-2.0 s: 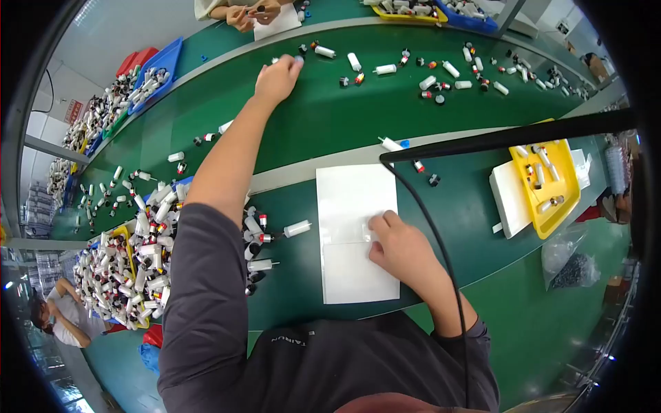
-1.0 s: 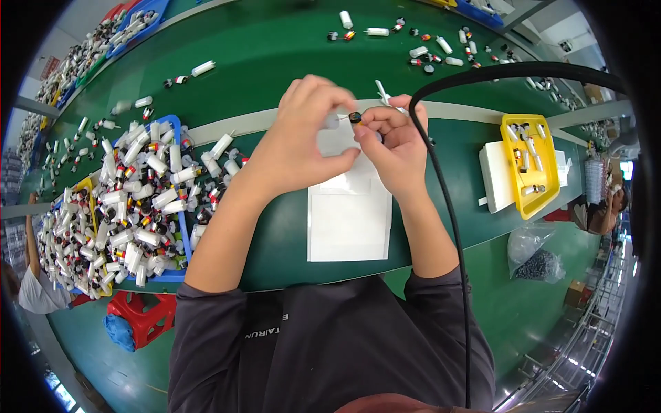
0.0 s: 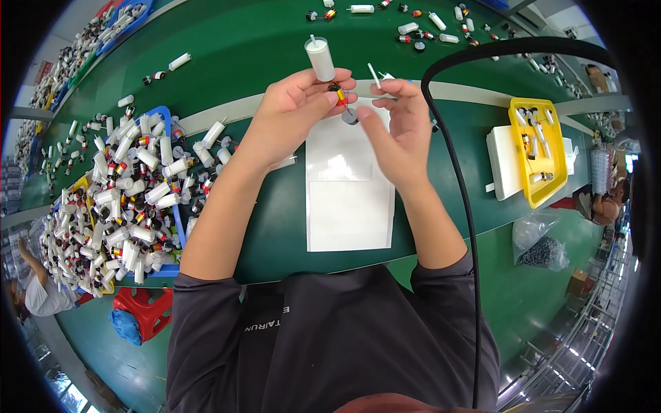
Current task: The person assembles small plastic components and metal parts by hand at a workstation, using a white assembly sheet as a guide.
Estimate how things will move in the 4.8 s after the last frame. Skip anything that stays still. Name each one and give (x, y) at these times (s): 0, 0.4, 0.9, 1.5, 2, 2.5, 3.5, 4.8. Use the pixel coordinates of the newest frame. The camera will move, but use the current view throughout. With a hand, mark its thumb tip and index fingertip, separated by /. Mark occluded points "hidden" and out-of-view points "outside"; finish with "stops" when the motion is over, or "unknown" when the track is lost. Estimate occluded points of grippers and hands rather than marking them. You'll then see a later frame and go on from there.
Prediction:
white cylinder wired component: (320, 60) (341, 77) (342, 96) (323, 124) (228, 109) (139, 107) stops
white cylinder wired component: (362, 9) (362, 9) (362, 9) (362, 9) (362, 9) (362, 9) (251, 63) (407, 126)
small white adhesive strip: (374, 75) (358, 110) (352, 109) (361, 121) hidden hidden hidden hidden
left hand: (332, 93)/(345, 72) (344, 110)/(363, 91) (344, 110)/(361, 92) (355, 123)/(373, 102) (185, 74)/(190, 57) (334, 17)/(325, 2) (243, 37)/(265, 30) (403, 174)/(407, 136)
right hand: (361, 111)/(380, 85) (371, 106)/(369, 107) (361, 108)/(361, 104) (366, 108)/(371, 95) (331, 403)/(298, 397) outside (390, 185)/(381, 169) (387, 188)/(393, 179)

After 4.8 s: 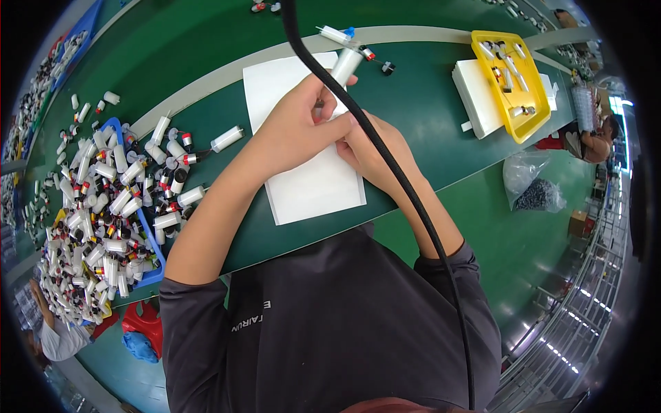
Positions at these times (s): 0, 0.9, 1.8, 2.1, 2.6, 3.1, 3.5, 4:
white cylinder wired component: (344, 68) (235, 24) (146, 63) (191, 28) (235, 27) (229, 22) (230, 8) (224, 39)
small white adhesive strip: hidden (330, 136) (256, 116) (263, 72) (287, 50) (297, 41) (299, 42) (286, 51)
left hand: (352, 120)/(349, 81) (272, 50)/(271, 39) (141, 38)/(161, 18) (207, 38)/(254, 15) (259, 76)/(291, 37) (269, 62)/(278, 38) (263, 56)/(259, 21) (257, 53)/(266, 27)
right hand: (343, 142)/(346, 131) (312, 132)/(322, 123) (255, 132)/(255, 109) (257, 104)/(272, 74) (267, 86)/(298, 49) (275, 74)/(310, 40) (277, 71)/(308, 41) (286, 62)/(296, 45)

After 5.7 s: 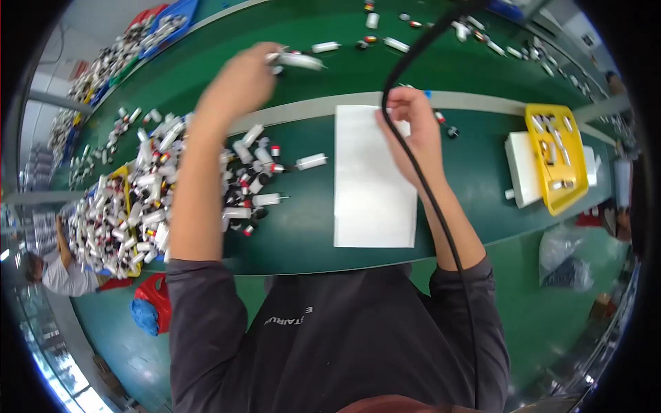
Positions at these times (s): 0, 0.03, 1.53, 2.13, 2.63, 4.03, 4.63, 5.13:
white cylinder wired component: (299, 62) (276, 53) hidden (153, 95) stops
white cylinder wired component: (325, 46) (325, 46) (325, 46) (325, 46) (305, 65) (303, 57) (381, 44) (364, 51)
small white adhesive strip: hidden hidden hidden hidden hidden (377, 78) (395, 81) (403, 94)
left hand: (287, 78)/(299, 58) (252, 72)/(263, 53) (473, 298)/(491, 287) (288, 73)/(269, 45) (291, 84)/(298, 72) (312, 53)/(368, 57) (380, 100)/(381, 76) (375, 101)/(386, 77)
right hand: (385, 114)/(393, 98) (380, 120)/(389, 101) (475, 290)/(478, 282) (440, 180)/(449, 190) (427, 158)/(433, 155) (358, 134)/(380, 93) (383, 119)/(404, 89) (407, 106)/(410, 101)

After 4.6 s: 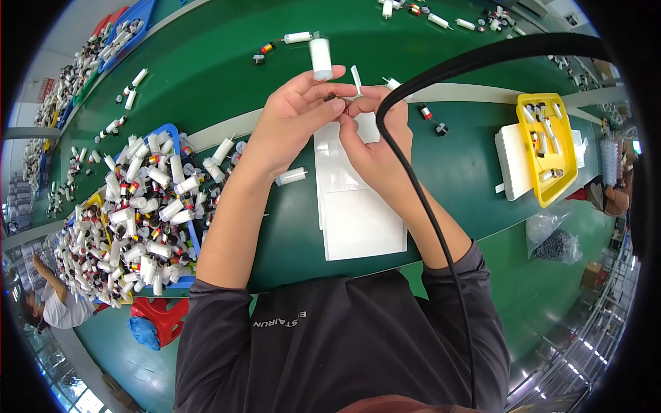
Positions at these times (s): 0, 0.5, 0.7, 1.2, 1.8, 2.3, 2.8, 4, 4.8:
white cylinder wired component: (321, 58) (312, 66) (325, 71) (346, 80) (373, 93) (288, 42) (148, 106) stops
white cylinder wired component: (297, 37) (297, 37) (297, 37) (297, 37) (297, 37) (297, 37) (297, 37) (303, 40) (309, 77)
small white adhesive strip: (356, 80) (365, 94) (363, 103) (353, 114) (351, 110) (268, 49) hidden hidden hidden
small white adhesive strip: hidden hidden hidden hidden hidden hidden hidden (384, 73) (377, 85)
left hand: (340, 103)/(341, 73) (334, 105)/(346, 75) (337, 107)/(352, 78) (342, 115)/(359, 88) (349, 109)/(359, 88) (246, 51)/(249, 37) (218, 59)/(204, 49) (319, 74)/(337, 64) (352, 112)/(356, 80)
right hand: (346, 121)/(366, 88) (370, 107)/(373, 101) (374, 107)/(374, 107) (365, 111)/(364, 111) (361, 110)/(361, 102) (381, 116)/(379, 119) (340, 213)/(334, 193) (346, 133)/(391, 87) (370, 120)/(383, 96)

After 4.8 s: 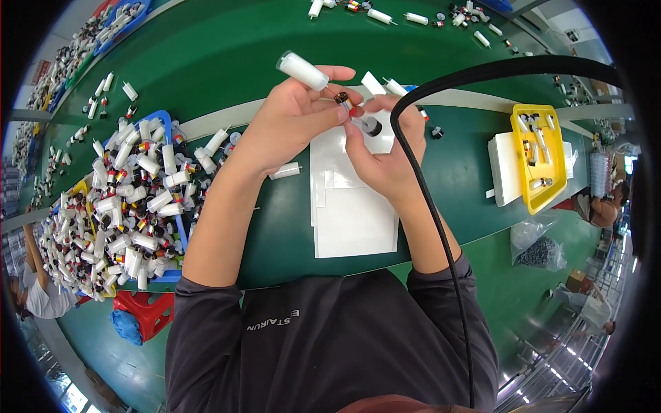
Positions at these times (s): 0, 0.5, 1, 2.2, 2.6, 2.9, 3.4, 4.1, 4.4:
white cylinder wired component: (304, 71) (321, 86) (334, 97) (314, 102) (315, 107) (313, 107) (327, 111) (325, 116) (323, 116)
small white adhesive strip: (373, 85) (351, 116) (350, 118) (355, 97) (356, 102) (355, 103) (360, 106) (357, 108) hidden
left hand: (346, 110)/(352, 77) (346, 120)/(358, 86) (353, 126)/(364, 93) (350, 102)/(358, 73) (349, 110)/(358, 77) (349, 108)/(359, 81) (354, 115)/(364, 90) (353, 124)/(364, 95) (358, 113)/(361, 95)
right hand: (362, 119)/(379, 96) (364, 116)/(365, 111) (361, 112)/(360, 111) (364, 119)/(377, 114) (363, 121)/(373, 116) (368, 124)/(373, 120) (369, 126)/(376, 123) (365, 137)/(379, 134) (364, 129)/(373, 126)

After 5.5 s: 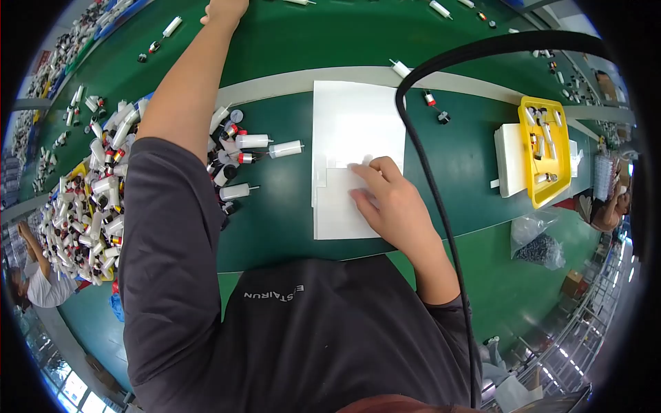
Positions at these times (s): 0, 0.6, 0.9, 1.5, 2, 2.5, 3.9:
white cylinder wired component: (297, 2) (258, 21) (269, 34) (293, 42) (250, 21) (308, 39) (319, 92)
small white adhesive strip: hidden (333, 178) (334, 185) (332, 48) (307, 60) (391, 53) (353, 95)
left hand: outside (258, 10)/(269, 0) (255, 25)/(277, 18) (284, 29)/(317, 26) (226, 17)/outside (315, 48)/(349, 53) (348, 101)/(363, 70)
right hand: (360, 196)/(359, 170) (337, 190)/(338, 174) (340, 191)/(347, 179) (332, 93)/(344, 59) (314, 94)/(323, 56) (347, 98)/(388, 62) (364, 92)/(364, 90)

